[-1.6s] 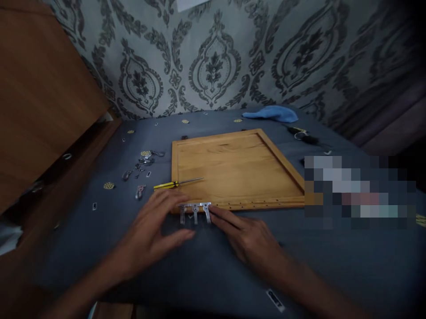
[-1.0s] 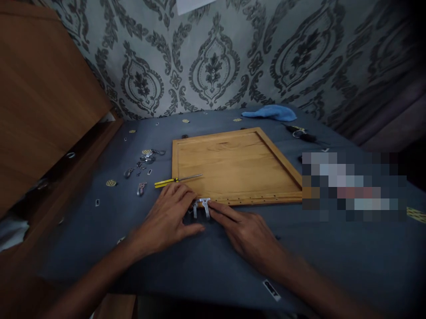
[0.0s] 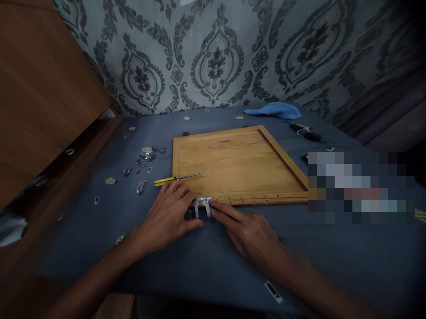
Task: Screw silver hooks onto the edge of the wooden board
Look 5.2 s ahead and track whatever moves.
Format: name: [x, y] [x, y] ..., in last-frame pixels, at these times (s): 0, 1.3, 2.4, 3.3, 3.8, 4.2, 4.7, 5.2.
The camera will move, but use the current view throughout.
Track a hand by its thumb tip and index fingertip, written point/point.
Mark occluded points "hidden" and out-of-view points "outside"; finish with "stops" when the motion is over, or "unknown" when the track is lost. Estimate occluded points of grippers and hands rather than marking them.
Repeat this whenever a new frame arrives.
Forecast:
small screw: hidden hidden [132, 160] [210, 196] [210, 196] [210, 197] hidden hidden

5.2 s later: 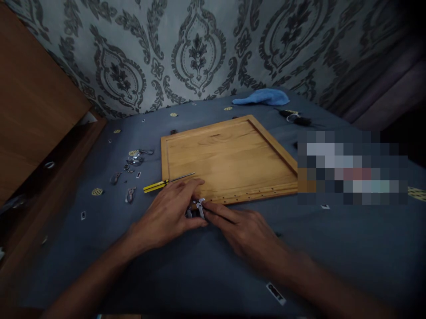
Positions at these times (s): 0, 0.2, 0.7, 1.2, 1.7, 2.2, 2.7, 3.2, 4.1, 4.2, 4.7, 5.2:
yellow and black screwdriver: [164, 183] [164, 183] [164, 183] [164, 183] [164, 183] [164, 183] [164, 183] [164, 183] [164, 182] [165, 183] [147, 166] [201, 182]
left hand: [203, 221]/[204, 185] [203, 220]/[204, 186] [202, 220]/[204, 185] [202, 221]/[205, 185] [203, 221]/[196, 201] [203, 227]/[199, 207] [204, 226]/[198, 208] [203, 227]/[200, 206] [165, 187]/[161, 181] [164, 189]/[159, 184] [157, 156]/[147, 154] [204, 179]/[202, 177]

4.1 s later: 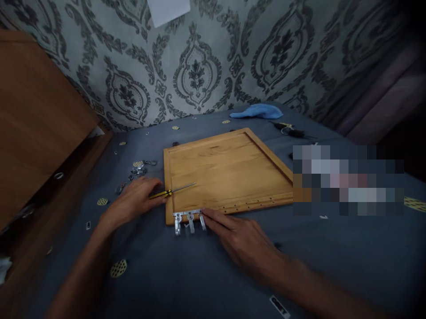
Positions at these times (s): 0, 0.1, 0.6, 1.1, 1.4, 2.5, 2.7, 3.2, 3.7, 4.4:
yellow and black screwdriver: [167, 192] [167, 193] [152, 177] [199, 192] [200, 192] [200, 192] [199, 192] [197, 192] [193, 190] [193, 192]
left hand: [168, 197]/[163, 191] [166, 199]/[162, 194] [161, 169]/[152, 167] [202, 190]/[201, 188] [203, 191]/[201, 187] [203, 190]/[204, 180] [200, 191]/[208, 178] [198, 190]/[205, 181] [193, 187]/[198, 178] [191, 188]/[197, 179]

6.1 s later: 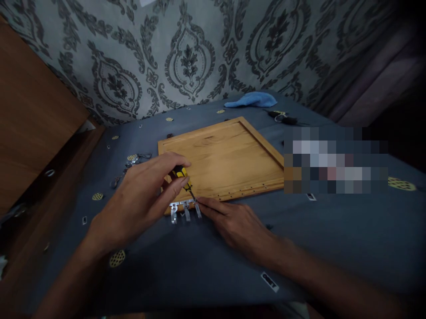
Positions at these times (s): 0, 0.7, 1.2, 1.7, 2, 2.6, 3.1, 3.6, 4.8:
left hand: [185, 178]/[190, 168] [189, 178]/[193, 166] [190, 178]/[194, 166] [193, 177]/[199, 164] [189, 176]/[197, 158] [192, 177]/[201, 159] [188, 172]/[198, 156] [181, 172]/[192, 157] [192, 173]/[198, 161]

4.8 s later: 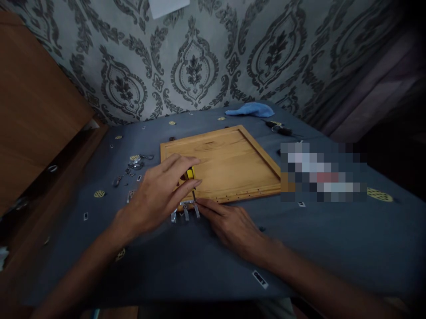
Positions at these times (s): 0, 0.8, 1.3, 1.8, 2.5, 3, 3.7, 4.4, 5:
left hand: [195, 175]/[201, 164] [189, 175]/[199, 164] [195, 178]/[202, 165] [196, 180]/[204, 166] [193, 180]/[203, 167] [186, 176]/[197, 164] [194, 178]/[201, 168] [194, 178]/[203, 167] [184, 173]/[194, 159]

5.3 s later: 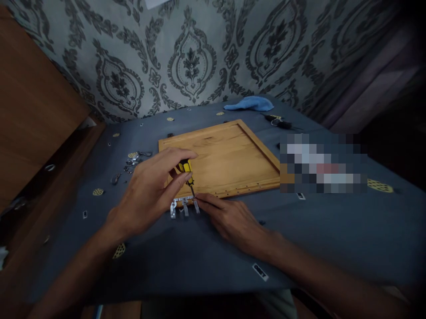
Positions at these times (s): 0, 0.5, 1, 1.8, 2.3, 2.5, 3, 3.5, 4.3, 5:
left hand: [187, 171]/[198, 158] [187, 170]/[199, 161] [183, 165]/[191, 154] [181, 166]/[188, 156] [188, 168]/[198, 159] stops

